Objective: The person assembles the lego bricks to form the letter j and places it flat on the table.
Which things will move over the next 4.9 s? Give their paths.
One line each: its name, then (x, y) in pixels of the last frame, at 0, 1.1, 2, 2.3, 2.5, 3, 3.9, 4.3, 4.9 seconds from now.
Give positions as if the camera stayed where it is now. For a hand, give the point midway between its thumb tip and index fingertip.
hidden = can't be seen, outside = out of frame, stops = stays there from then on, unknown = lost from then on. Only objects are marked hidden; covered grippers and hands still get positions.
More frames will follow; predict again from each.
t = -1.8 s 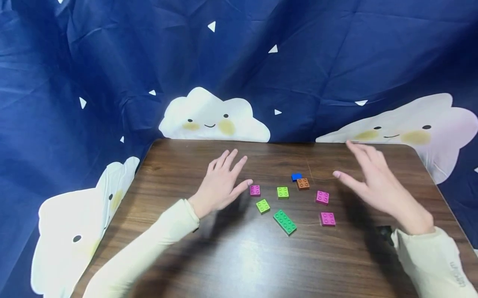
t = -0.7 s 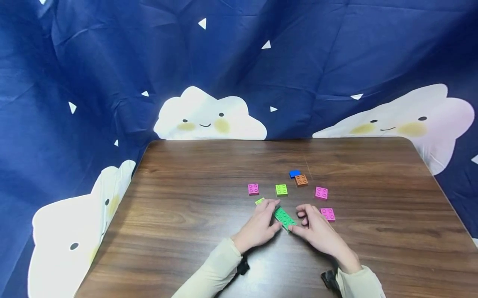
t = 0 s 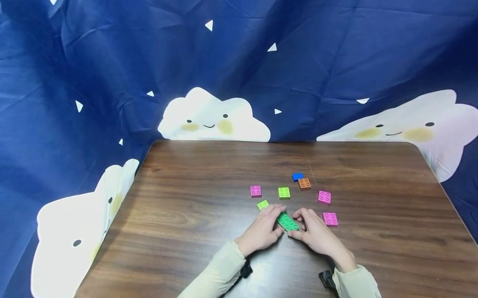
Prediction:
pink square lego brick: (330, 219) (330, 219) (330, 219) (330, 219) (330, 219) (330, 218) (334, 215) (329, 215) (311, 219)
left hand: (289, 218) (289, 229) stops
right hand: (296, 225) (300, 229) (325, 215) (340, 214) (336, 217) (332, 219) (337, 217) (332, 217) (314, 221)

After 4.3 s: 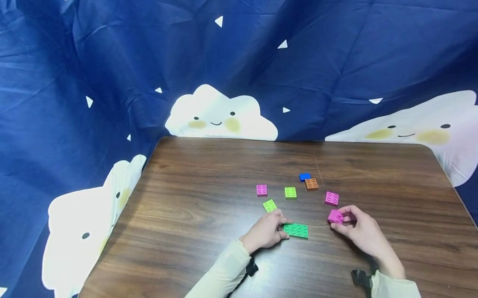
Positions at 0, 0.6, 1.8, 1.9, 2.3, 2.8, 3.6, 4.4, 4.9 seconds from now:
pink square lego brick: (336, 217) (318, 221) (310, 228) stops
left hand: (296, 229) (296, 229) (296, 229) (296, 229) (296, 229) (296, 229) (296, 229) (296, 227) (275, 205)
right hand: (339, 219) (321, 222) (311, 231) stops

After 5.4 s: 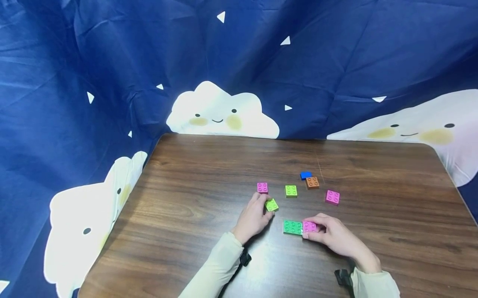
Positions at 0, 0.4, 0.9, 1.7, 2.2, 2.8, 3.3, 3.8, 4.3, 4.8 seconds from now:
lime square lego brick: (272, 205) (272, 207) (272, 208) (273, 208) (278, 207) (282, 216) (284, 223) stops
left hand: (277, 206) (277, 208) (278, 208) (279, 208) (284, 209) (290, 218) (292, 225) (292, 227) stops

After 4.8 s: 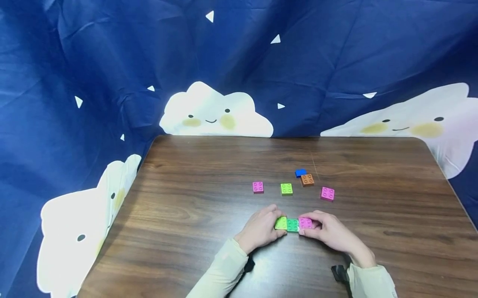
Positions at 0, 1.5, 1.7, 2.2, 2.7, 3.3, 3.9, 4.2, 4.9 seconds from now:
right hand: (304, 224) (335, 189) (331, 193) (331, 195) (332, 196) (333, 197) (335, 196) stops

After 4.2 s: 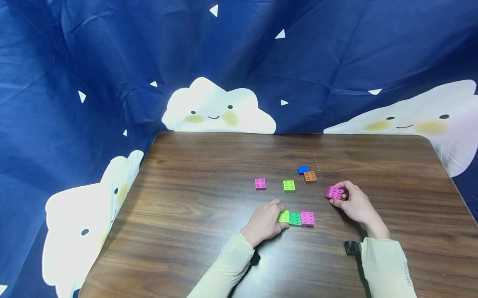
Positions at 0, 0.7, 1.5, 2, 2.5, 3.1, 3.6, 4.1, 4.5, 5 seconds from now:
pink square lego brick: (335, 193) (338, 193) (335, 198) (322, 203) (315, 209) (311, 214) stops
right hand: (339, 194) (341, 193) (337, 200) (325, 205) (318, 210) (312, 214) stops

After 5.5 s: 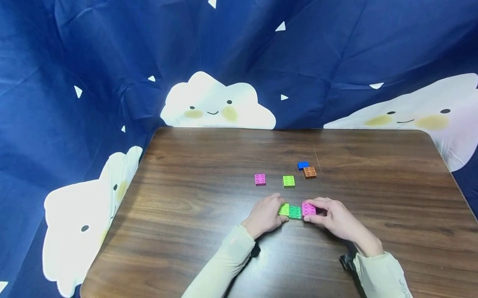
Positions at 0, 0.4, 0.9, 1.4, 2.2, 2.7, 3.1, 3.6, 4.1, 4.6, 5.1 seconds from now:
pink square lego brick: (260, 179) (260, 179) (260, 179) (260, 179) (260, 179) (261, 180) (260, 182) (260, 182) (262, 179) (266, 179) (272, 184)
left hand: (292, 212) (292, 211) (292, 213) (292, 210) (265, 179) (267, 180) (266, 183) (266, 183) (268, 180) (274, 181) (280, 186)

